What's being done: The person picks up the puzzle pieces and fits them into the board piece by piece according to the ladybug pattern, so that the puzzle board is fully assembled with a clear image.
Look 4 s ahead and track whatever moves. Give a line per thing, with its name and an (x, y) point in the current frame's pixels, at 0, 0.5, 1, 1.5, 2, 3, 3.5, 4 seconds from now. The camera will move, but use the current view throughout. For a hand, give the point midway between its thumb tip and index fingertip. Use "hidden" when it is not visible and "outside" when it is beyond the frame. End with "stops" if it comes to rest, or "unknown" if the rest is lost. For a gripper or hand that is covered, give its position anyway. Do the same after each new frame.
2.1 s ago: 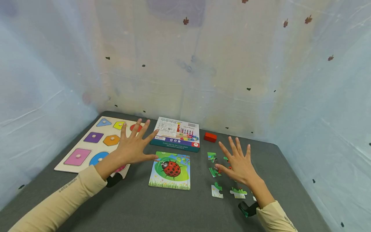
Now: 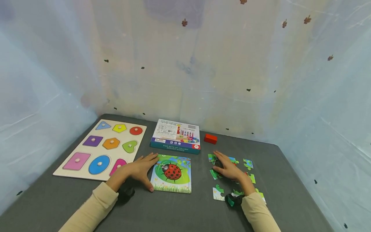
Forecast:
green leafy corner puzzle piece: (212, 159) (212, 158) (212, 158) (199, 153) (177, 151) (162, 159) stops
right hand: (211, 160) (211, 160) (210, 159) (196, 154) (174, 152) (159, 164) stops

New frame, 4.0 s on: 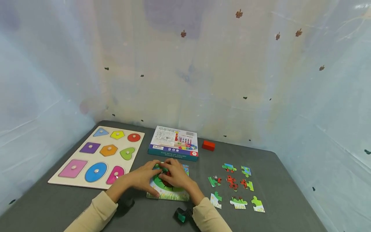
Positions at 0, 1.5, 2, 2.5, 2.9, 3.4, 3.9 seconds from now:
blue and green edge puzzle piece: (229, 168) (229, 168) (228, 167) (228, 167) (228, 167) (224, 163) (194, 160)
right hand: (156, 171) (226, 169) (229, 169) (228, 169) (228, 169) (222, 165) (191, 163)

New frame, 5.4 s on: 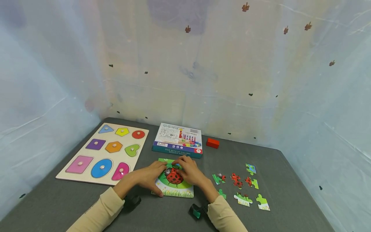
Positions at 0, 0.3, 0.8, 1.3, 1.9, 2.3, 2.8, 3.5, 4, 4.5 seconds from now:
right hand: (171, 169) (171, 168) (171, 168) (172, 170) (174, 177) (174, 178) (196, 168) (246, 166) (249, 170) (249, 169)

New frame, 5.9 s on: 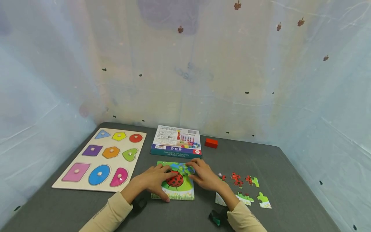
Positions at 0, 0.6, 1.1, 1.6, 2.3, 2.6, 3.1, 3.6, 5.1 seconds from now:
ladybug head puzzle piece: (222, 177) (222, 177) (222, 177) (222, 177) (222, 177) (222, 177) (222, 177) (222, 177) (210, 172)
left hand: (171, 188) (172, 188) (171, 188) (166, 185) (159, 184) stops
right hand: (185, 172) (180, 173) (179, 173) (179, 182) (179, 183) (183, 181) (212, 173) (220, 178) (208, 174)

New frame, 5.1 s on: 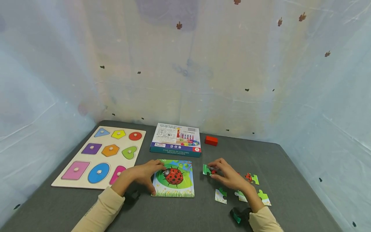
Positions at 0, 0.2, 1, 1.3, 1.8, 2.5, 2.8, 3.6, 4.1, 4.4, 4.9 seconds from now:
ladybug head puzzle piece: (209, 170) (201, 167) (166, 174) (164, 175) stops
right hand: (208, 172) (200, 169) (164, 176) (162, 178) (162, 179) (163, 179) stops

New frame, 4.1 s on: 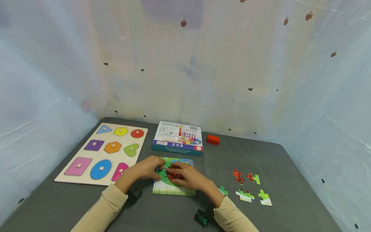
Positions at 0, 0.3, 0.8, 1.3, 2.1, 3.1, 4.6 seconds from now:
right hand: (166, 177) (167, 178) (167, 178) (166, 179) (166, 179) (221, 170) (236, 178)

